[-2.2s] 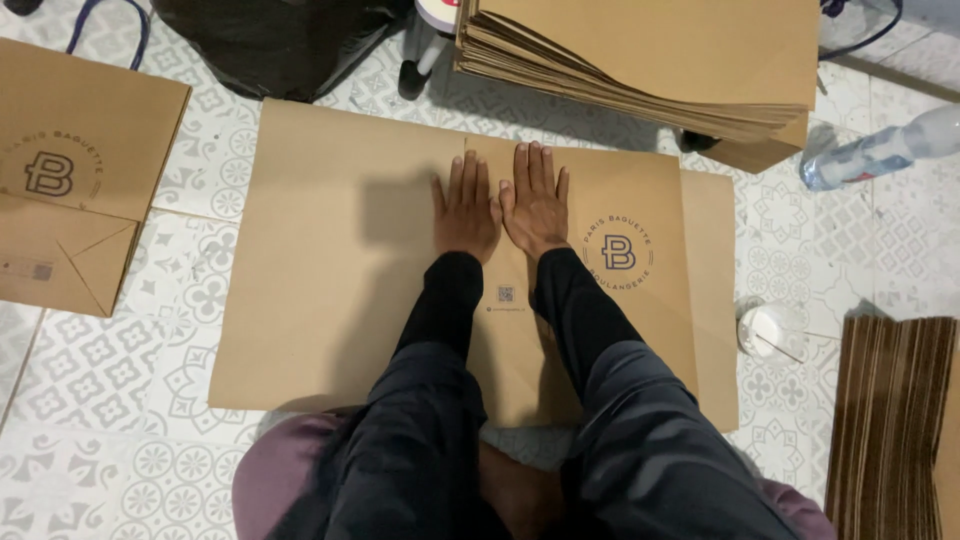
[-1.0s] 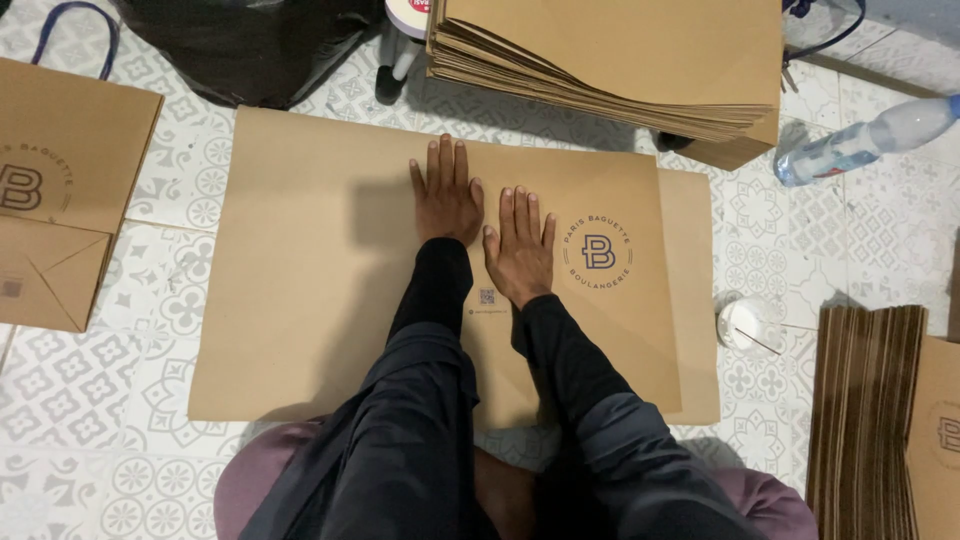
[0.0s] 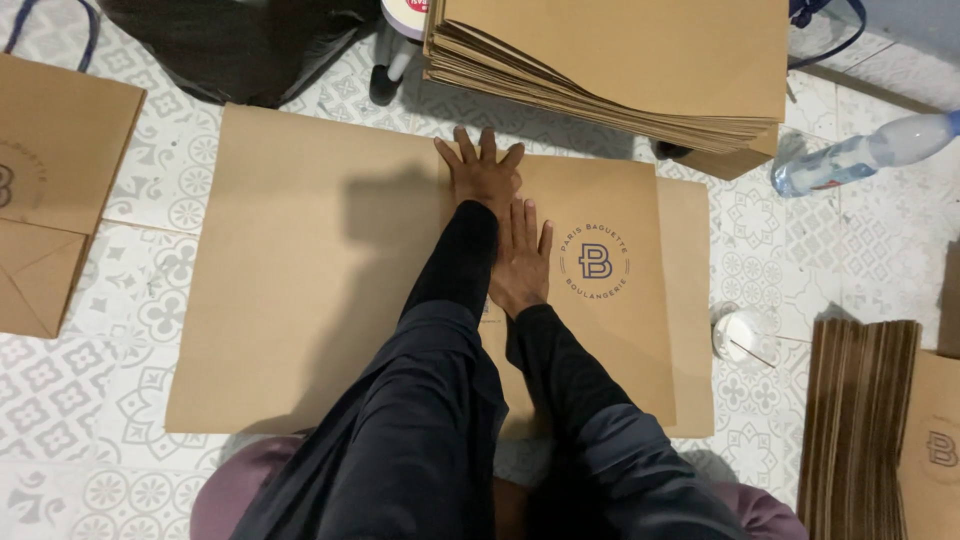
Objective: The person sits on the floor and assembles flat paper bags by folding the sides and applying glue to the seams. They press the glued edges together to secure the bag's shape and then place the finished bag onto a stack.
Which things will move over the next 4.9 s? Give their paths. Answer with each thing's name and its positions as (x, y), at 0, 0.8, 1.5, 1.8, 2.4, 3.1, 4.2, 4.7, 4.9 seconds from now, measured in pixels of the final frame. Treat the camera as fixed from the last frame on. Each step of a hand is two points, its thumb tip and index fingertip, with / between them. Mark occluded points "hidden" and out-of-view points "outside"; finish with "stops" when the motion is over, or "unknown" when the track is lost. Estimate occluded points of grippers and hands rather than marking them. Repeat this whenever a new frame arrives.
folded brown paper bag with logo: (555, 291) (547, 282) (544, 281) (546, 279) (550, 265) (556, 258) stops
left hand: (517, 174)/(518, 148) (472, 274)/(448, 235) (486, 318)/(452, 276) (488, 321)/(455, 279) (500, 352)/(482, 305) (509, 379)/(492, 310) (525, 389)/(504, 313) (521, 390)/(502, 314) (515, 369)/(503, 314)
right hand: (486, 243)/(501, 205) (477, 232)/(495, 196) (481, 266)/(493, 226) (497, 350)/(501, 306) (503, 345)/(505, 301) (514, 357)/(514, 314) (536, 367)/(531, 331) (525, 379)/(522, 337) (522, 383)/(520, 338)

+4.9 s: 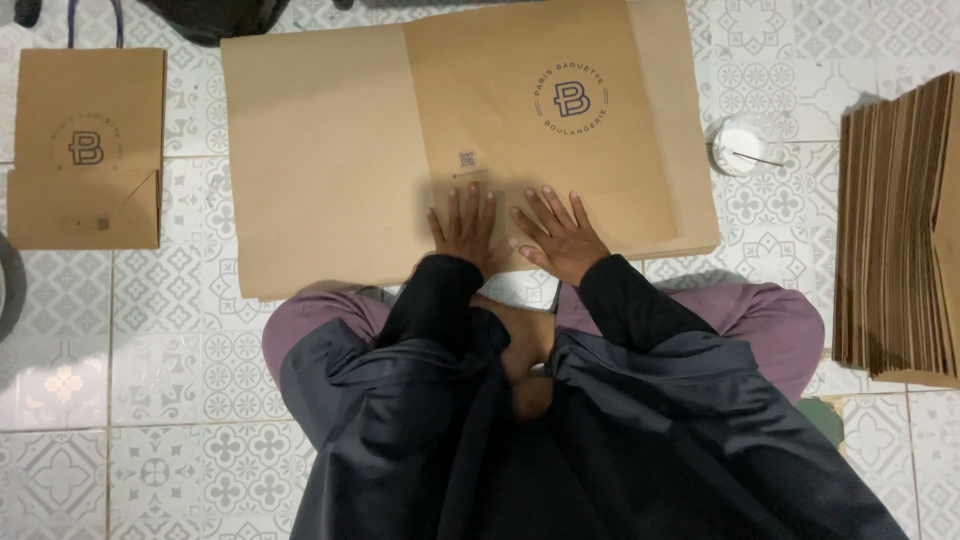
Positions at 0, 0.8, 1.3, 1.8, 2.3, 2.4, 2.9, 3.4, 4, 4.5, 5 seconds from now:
folded brown paper bag with logo: (534, 126) (533, 138) (528, 133) (524, 133) (525, 139) (528, 148) (533, 147) (545, 141) (548, 148) stops
left hand: (515, 244)/(493, 196) (514, 154)/(498, 118) (507, 85)/(481, 55) (503, 54)/(470, 22) (497, 53)/(470, 21) (494, 49)/(469, 18) (503, 147)/(481, 105) (513, 222)/(496, 187) (528, 239)/(511, 194) stops
right hand: (520, 253)/(513, 214) (518, 262)/(510, 222) (516, 260)/(505, 218) (513, 260)/(504, 219) (511, 265)/(505, 225) (513, 271)/(505, 228) (514, 271)/(505, 228) (524, 264)/(518, 219) (566, 238)/(582, 198) (623, 220)/(657, 190) (559, 210)/(576, 170)

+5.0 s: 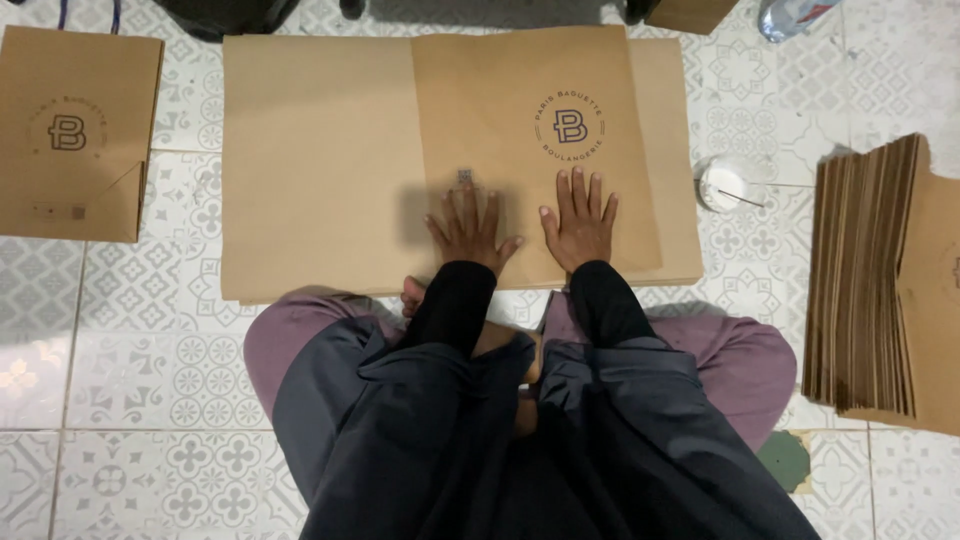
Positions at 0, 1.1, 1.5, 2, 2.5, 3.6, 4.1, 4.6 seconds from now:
folded brown paper bag with logo: (535, 153) (515, 145) (514, 141) (515, 146) (523, 157) (551, 160) (569, 84) outside
left hand: (520, 233)/(495, 192) (516, 142)/(494, 105) (523, 139)/(497, 100) (525, 144)/(501, 102) (497, 142)/(473, 105) (467, 264)/(440, 221) (450, 250)/(429, 201) outside
right hand: (545, 208)/(562, 173) (608, 106)/(621, 102) (620, 143)/(629, 135) (633, 236)/(635, 221) (650, 254)/(657, 248) (667, 248)/(669, 226) (706, 228)/(712, 203) outside

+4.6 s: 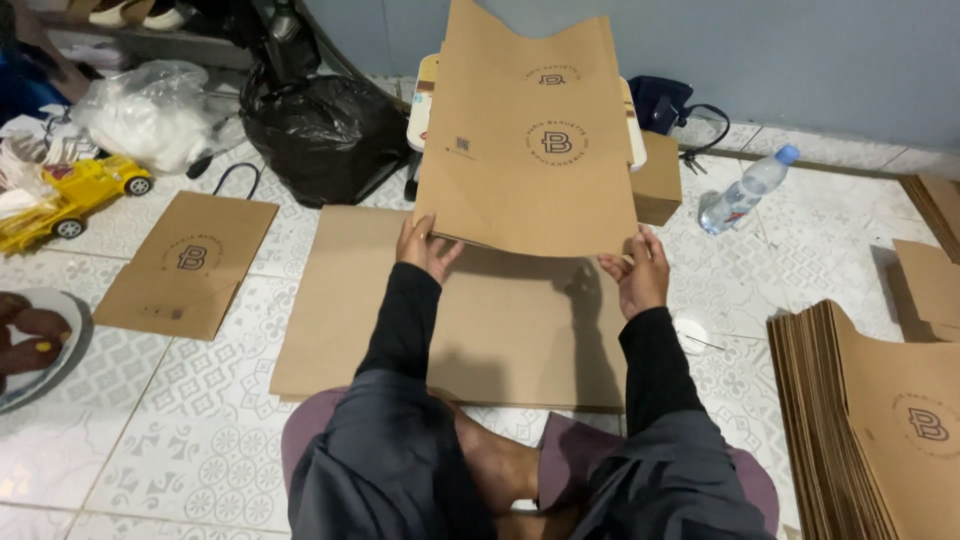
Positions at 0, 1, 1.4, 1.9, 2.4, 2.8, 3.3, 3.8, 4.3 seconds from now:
folded brown paper bag with logo: (528, 158) (546, 95) (538, 172) stops
left hand: (436, 217)/(423, 206) (441, 98)/(452, 124) (445, 170)/(442, 183) (476, 410)/(475, 373) (482, 412)/(476, 381) (488, 406)/(481, 376) (485, 404)/(482, 375) (486, 403)/(481, 376) (486, 392)/(480, 370)
right hand: (637, 240)/(641, 229) (615, 179)/(635, 173) (628, 245)/(646, 234) (659, 393)/(673, 382) (676, 402)/(686, 399) (688, 397)/(693, 380) (694, 395)/(696, 384) (684, 390)/(691, 393) (630, 385)/(627, 358)

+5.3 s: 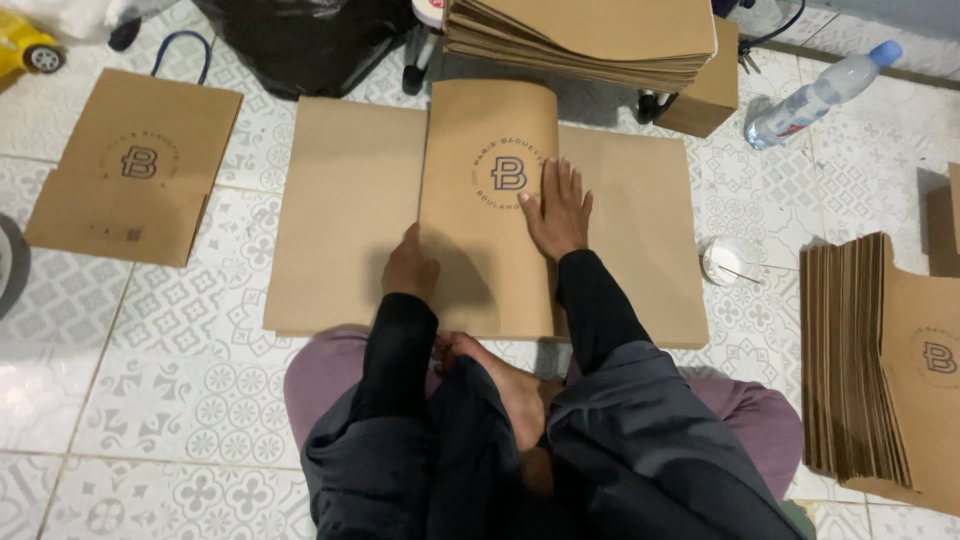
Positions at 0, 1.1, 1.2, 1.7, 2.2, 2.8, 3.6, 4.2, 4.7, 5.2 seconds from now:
large brown paper bag sheet: (458, 218) (452, 219) (451, 220) (455, 218) (457, 216) (490, 244) (488, 240) (491, 240) stops
left hand: (429, 261)/(415, 225) (413, 266)/(407, 232) (416, 266)/(408, 233) (421, 269)/(413, 242) (424, 266)/(417, 249) (514, 195)/(501, 164) (511, 191)/(496, 160) stops
right hand: (521, 195)/(547, 161) (503, 215)/(528, 187) (504, 215)/(529, 187) (517, 214)/(537, 191) (534, 231)/(564, 202) (572, 253)/(597, 227) (559, 174)/(582, 158) (563, 174)/(590, 157) (585, 178)/(615, 152) (584, 173)/(598, 159)

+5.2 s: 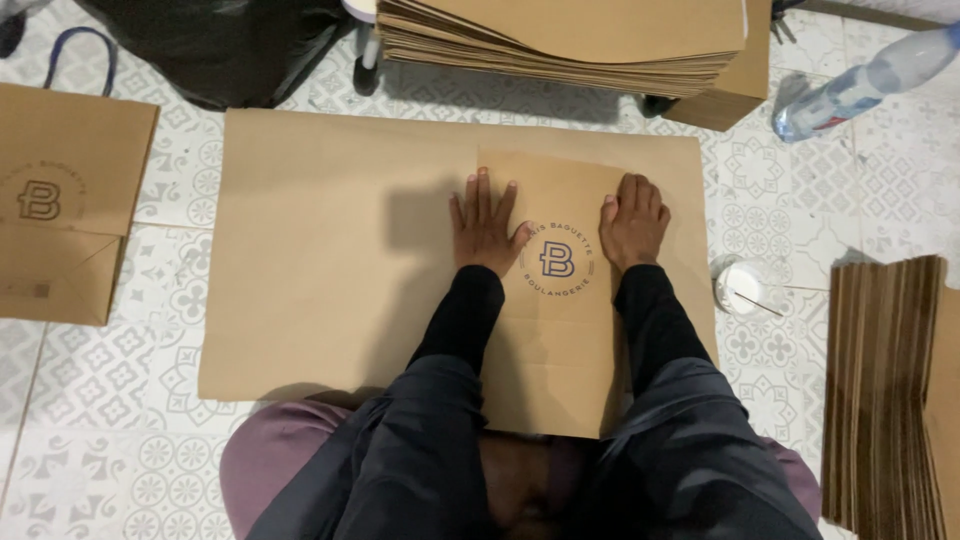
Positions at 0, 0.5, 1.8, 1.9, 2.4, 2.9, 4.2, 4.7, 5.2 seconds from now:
large brown paper bag sheet: (507, 279) (506, 279) (513, 278) (512, 278) (500, 238) (496, 225) (501, 246) (492, 269) (535, 299)
left hand: (533, 222)/(514, 184) (536, 223)/(512, 183) (514, 307)/(491, 259) (512, 305)/(490, 259) (503, 268)/(480, 224) (504, 255)/(479, 210) (505, 262)/(475, 220) (337, 294)/(289, 271) (383, 324)/(383, 302)
right hand: (611, 196)/(626, 176) (611, 188)/(629, 171) (625, 290)/(640, 260) (624, 289)/(639, 258) (616, 247)/(628, 216) (624, 202)/(627, 199) (636, 380)/(642, 374) (624, 371)/(650, 352) (674, 387)/(693, 365)

